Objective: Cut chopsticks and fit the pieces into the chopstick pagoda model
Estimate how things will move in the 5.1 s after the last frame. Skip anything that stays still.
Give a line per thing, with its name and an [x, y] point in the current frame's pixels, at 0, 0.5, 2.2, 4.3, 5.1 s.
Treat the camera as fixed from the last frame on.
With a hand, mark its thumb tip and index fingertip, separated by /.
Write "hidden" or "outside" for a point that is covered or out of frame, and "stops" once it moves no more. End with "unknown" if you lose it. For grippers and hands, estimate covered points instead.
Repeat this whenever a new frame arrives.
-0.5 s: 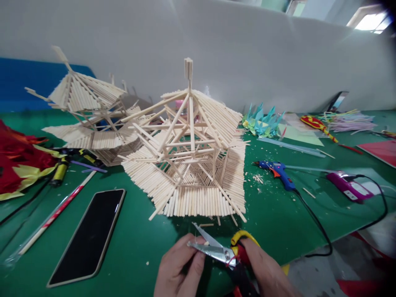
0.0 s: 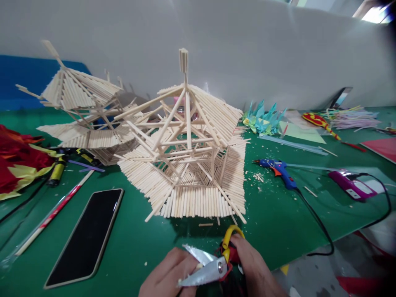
red and yellow scissors: [224, 264] [226, 257] [237, 250] [231, 241] [229, 242]
short wooden chopstick piece: [199, 250] [194, 255] [199, 240] hidden hidden
right hand: [224, 271]/[220, 243] [229, 281]/[222, 243] [242, 269]/[232, 241] [232, 257]/[226, 228] unknown

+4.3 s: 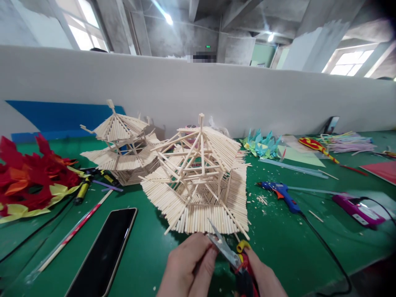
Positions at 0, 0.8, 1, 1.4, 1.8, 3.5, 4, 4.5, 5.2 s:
red and yellow scissors: [239, 264] [237, 265] [236, 265] [235, 265] [239, 273] hidden hidden [278, 229] [305, 225]
short wooden chopstick piece: hidden hidden hidden hidden hidden hidden hidden [209, 258] [221, 218]
left hand: [213, 251]/[223, 257] [208, 250]/[217, 243] [205, 250]/[214, 238] [209, 249]/[214, 235] [211, 254]/[218, 247] [217, 263]/[230, 275] unknown

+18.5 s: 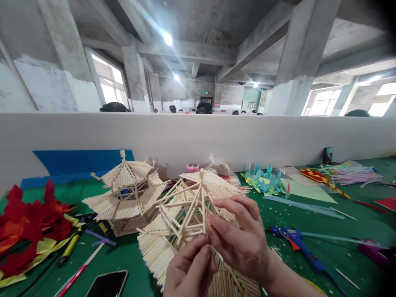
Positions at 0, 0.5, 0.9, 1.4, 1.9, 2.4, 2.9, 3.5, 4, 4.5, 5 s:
red and yellow scissors: [311, 287] [311, 287] [311, 287] outside outside outside outside outside outside outside outside
short wooden chopstick piece: [205, 224] outside outside outside outside outside outside hidden hidden hidden hidden
right hand: [217, 228]/[210, 219] outside outside outside/[310, 288] outside outside outside outside outside outside outside

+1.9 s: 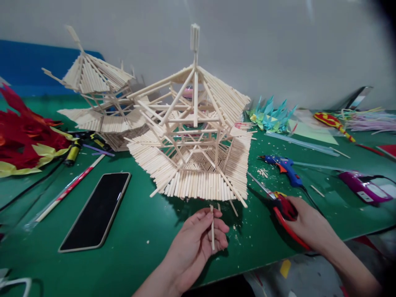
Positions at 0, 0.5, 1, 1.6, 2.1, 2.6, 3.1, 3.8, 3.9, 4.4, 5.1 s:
red and yellow scissors: [280, 202] [269, 239] [259, 237] [254, 238] [252, 240] [253, 241] [249, 243] [253, 236] [253, 237] [248, 235] [244, 235]
short wooden chopstick piece: [212, 229] [224, 231] [222, 228] hidden hidden hidden hidden [210, 230] [212, 231] hidden hidden
left hand: [215, 212]/[221, 216] [225, 225]/[231, 235] [221, 231]/[233, 238] [218, 231]/[228, 238] [217, 231]/[230, 236] [214, 229]/[225, 232] unknown
right hand: [279, 211]/[281, 206] [271, 266]/[267, 238] [264, 263]/[260, 238] [259, 269]/[255, 238] [255, 265]/[254, 246] [253, 263]/[251, 240] [249, 263]/[250, 247] [254, 262]/[253, 245] [254, 260]/[254, 245] [245, 266]/[248, 241] [243, 259]/[247, 244]

